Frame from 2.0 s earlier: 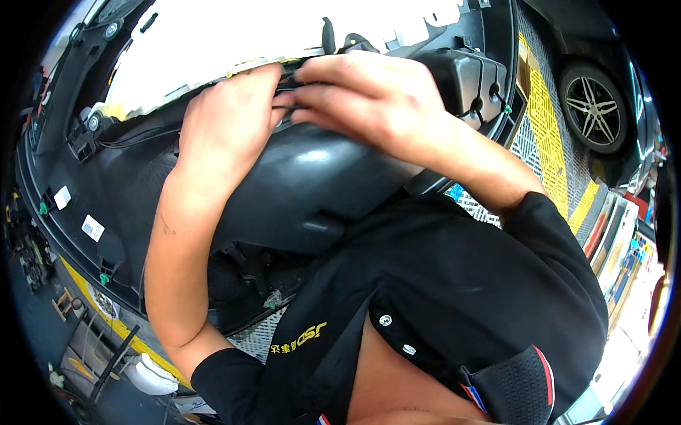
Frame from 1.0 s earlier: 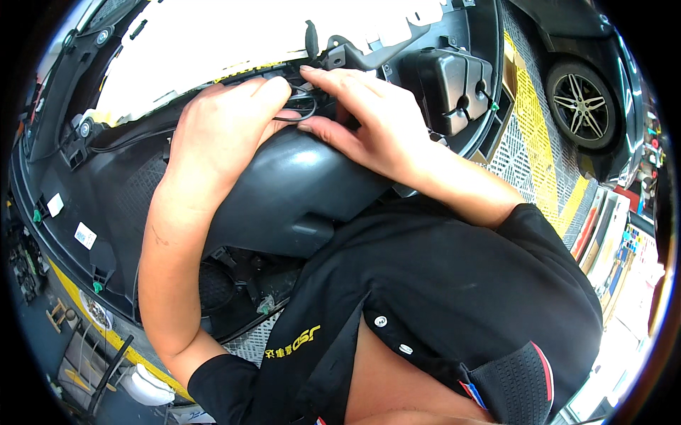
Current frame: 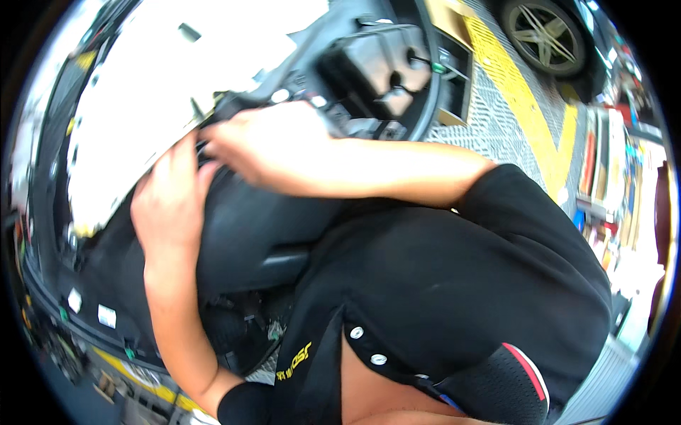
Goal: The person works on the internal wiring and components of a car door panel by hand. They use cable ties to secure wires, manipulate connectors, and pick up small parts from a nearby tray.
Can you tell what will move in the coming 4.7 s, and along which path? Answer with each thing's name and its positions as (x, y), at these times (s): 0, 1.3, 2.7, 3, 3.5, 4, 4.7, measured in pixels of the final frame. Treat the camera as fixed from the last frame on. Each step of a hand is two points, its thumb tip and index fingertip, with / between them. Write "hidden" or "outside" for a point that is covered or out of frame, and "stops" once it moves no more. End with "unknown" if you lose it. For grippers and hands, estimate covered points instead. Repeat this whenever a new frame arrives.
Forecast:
bundle of black wires: (202, 149) (147, 188) (182, 175) (181, 168) (184, 169) (186, 173) (201, 172)
black cable tie: hidden hidden hidden (214, 137) (193, 162) (184, 171) (193, 174)
left hand: (207, 167)/(187, 126) (155, 190)/(145, 205) (189, 180)/(177, 183) (189, 179)/(177, 170) (188, 182)/(172, 160) (191, 181)/(174, 158) (192, 179)/(180, 167)
right hand: (219, 156)/(218, 140) (396, 146)/(395, 148) (446, 66)/(441, 60) (225, 147)/(214, 125) (208, 155)/(194, 146) (204, 157)/(183, 147) (218, 159)/(186, 160)

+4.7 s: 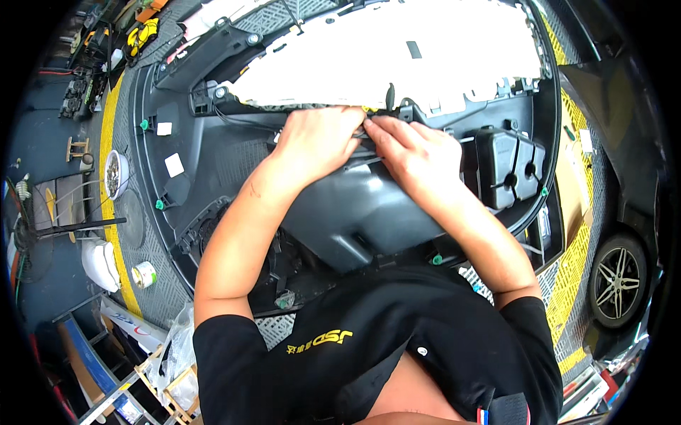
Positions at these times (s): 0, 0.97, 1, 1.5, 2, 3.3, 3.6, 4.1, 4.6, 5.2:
bundle of black wires: (363, 138) (370, 129) (369, 129) (365, 123) (354, 116) (361, 126) stops
black cable tie: (365, 136) (375, 142) (375, 142) (371, 135) hidden (362, 143) (364, 143) (394, 207) (386, 205) (388, 179)
left hand: (351, 134)/(355, 118) (351, 125)/(360, 114) (351, 125)/(360, 114) (351, 124)/(362, 111) (346, 122)/(356, 106) (348, 125)/(355, 115) (349, 125)/(354, 116) (351, 122)/(356, 114) (348, 119)/(350, 107) (353, 126)/(352, 116)
right hand: (388, 150)/(373, 123) (395, 160)/(397, 150) (395, 160)/(397, 151) (388, 155)/(388, 146) (366, 140)/(371, 133) (382, 159)/(367, 148) (385, 166)/(375, 147) (380, 169)/(381, 160) (375, 164)/(381, 162) (375, 157)/(376, 153)

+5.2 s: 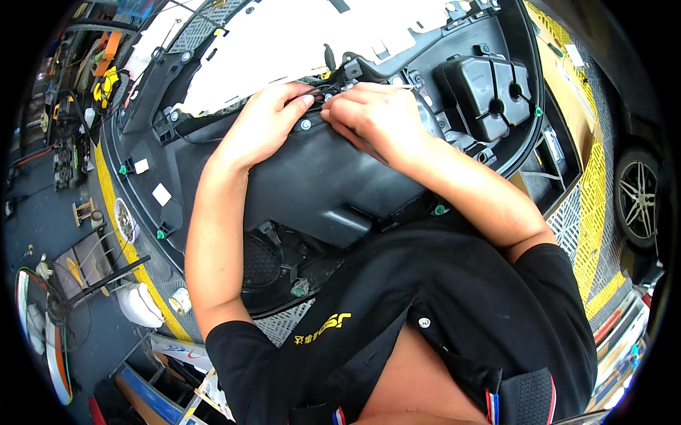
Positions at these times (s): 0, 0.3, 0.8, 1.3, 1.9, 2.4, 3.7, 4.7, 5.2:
black cable tie: (362, 140) (365, 142) (317, 95) (314, 88) (312, 90) (314, 87) (324, 79) (322, 80) (304, 78)
left hand: (310, 99)/(310, 90) (312, 101)/(315, 94) (310, 103)/(316, 84) (310, 100)/(313, 86) (308, 98)/(310, 84) (307, 99)/(308, 86) (308, 100)/(310, 90) (320, 114)/(315, 82) (319, 114)/(316, 89)
right hand: (341, 123)/(341, 118) (340, 128)/(335, 122) (331, 105)/(326, 90) (327, 110)/(328, 93) (329, 113)/(325, 101) (331, 107)/(328, 95) (333, 57)/(342, 60) (337, 114)/(336, 91) (331, 110)/(325, 97)

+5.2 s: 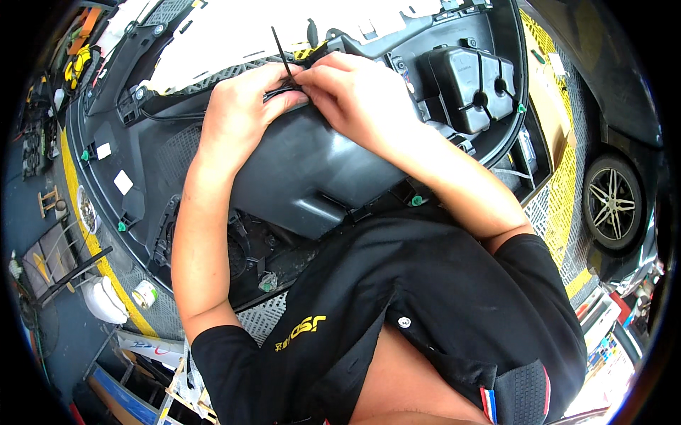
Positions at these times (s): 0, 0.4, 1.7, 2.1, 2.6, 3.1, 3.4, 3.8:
bundle of black wires: (293, 86) (285, 89) (284, 71) (256, 67) (241, 80) (304, 76) (303, 82) (324, 79)
black cable tie: (283, 56) (274, 60) (212, 94) (197, 80) (181, 123) (228, 160) (269, 190) hidden
left hand: (295, 96)/(294, 69) (293, 87)/(291, 72) (258, 86)/(257, 70) (226, 82)/(229, 70) (215, 94)/(221, 72) (283, 104)/(286, 81) (282, 107)/(287, 87) (304, 104)/(303, 87)
right hand: (309, 92)/(304, 78) (286, 68)/(292, 62) (541, 116)/(540, 104) (491, 200)/(488, 202) (483, 165)/(484, 163) (500, 164)/(503, 162) (510, 160)/(512, 156) (525, 174)/(526, 173)

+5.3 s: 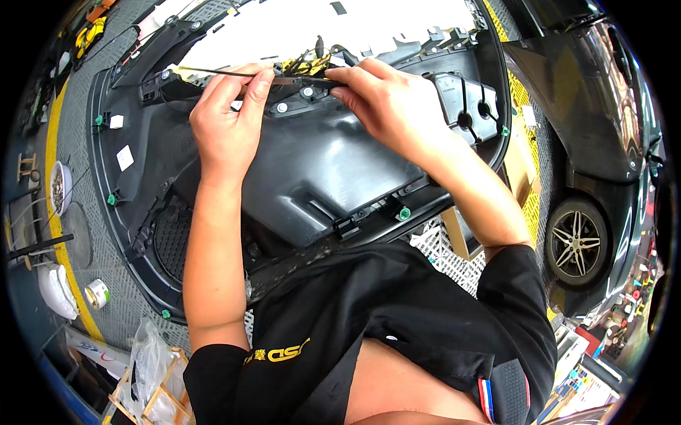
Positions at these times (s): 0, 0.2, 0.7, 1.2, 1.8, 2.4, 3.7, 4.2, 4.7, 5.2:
black cable tie: (221, 72) (237, 87) (305, 111) (366, 138) hidden hidden hidden hidden hidden hidden
slim utility knife: (309, 82) (312, 82) (302, 80) (391, 66) (577, 123) (488, 91) outside (262, 9) outside outside
left hand: (264, 73)/(262, 64) (272, 78)/(272, 73) (310, 107)/(296, 113) (336, 138)/(330, 130) (277, 83)/(274, 69) (257, 93)/(267, 83) (160, 95)/(159, 76) (153, 103)/(150, 71) (191, 30)/(193, 20) outside
right hand: (340, 95)/(343, 81) (335, 95)/(338, 83) (328, 90)/(337, 79) (396, 94)/(391, 68) (561, 132)/(564, 127) (473, 86)/(477, 79) (271, 13)/(285, 9) (261, 18)/(276, 12) (271, 4)/(281, 4) (269, 4)/outside

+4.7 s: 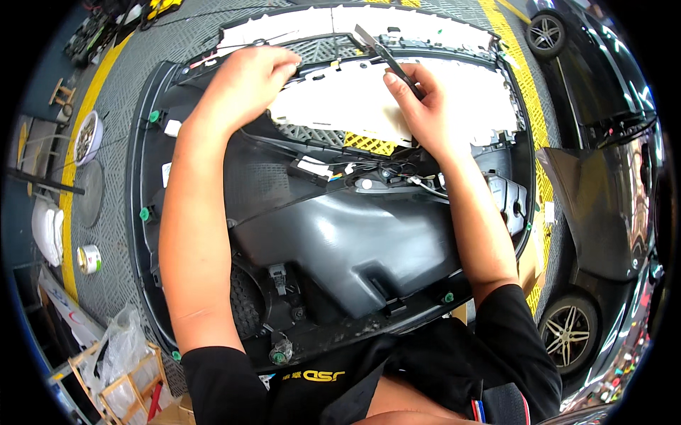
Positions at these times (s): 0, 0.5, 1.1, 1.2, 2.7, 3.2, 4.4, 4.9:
black car door panel: (353, 184) (353, 184) (353, 184) (353, 184) (353, 184) (353, 184) (343, 185) (331, 183)
slim utility knife: (392, 64) (369, 61) (357, 48) (357, 48) (396, 50) (520, 13) (445, 169) (482, 218)
black cable tie: (333, 28) (329, 17) (346, 18) (347, 19) hidden hidden hidden hidden
left hand: (295, 67)/(296, 54) (337, 32)/(331, 32) (342, 32)/(340, 29) (342, 33)/(340, 29) (377, 19)/(382, 26) (371, 21)/(372, 26) (119, 91)/(111, 95) (49, 160)/(45, 147)
right hand: (385, 79)/(390, 78) (381, 76)/(388, 69) (361, 65)/(368, 63) (359, 64)/(366, 63) (403, 54)/(412, 49) (525, 23)/(532, 23) (433, 178)/(447, 163) (479, 189)/(485, 181)

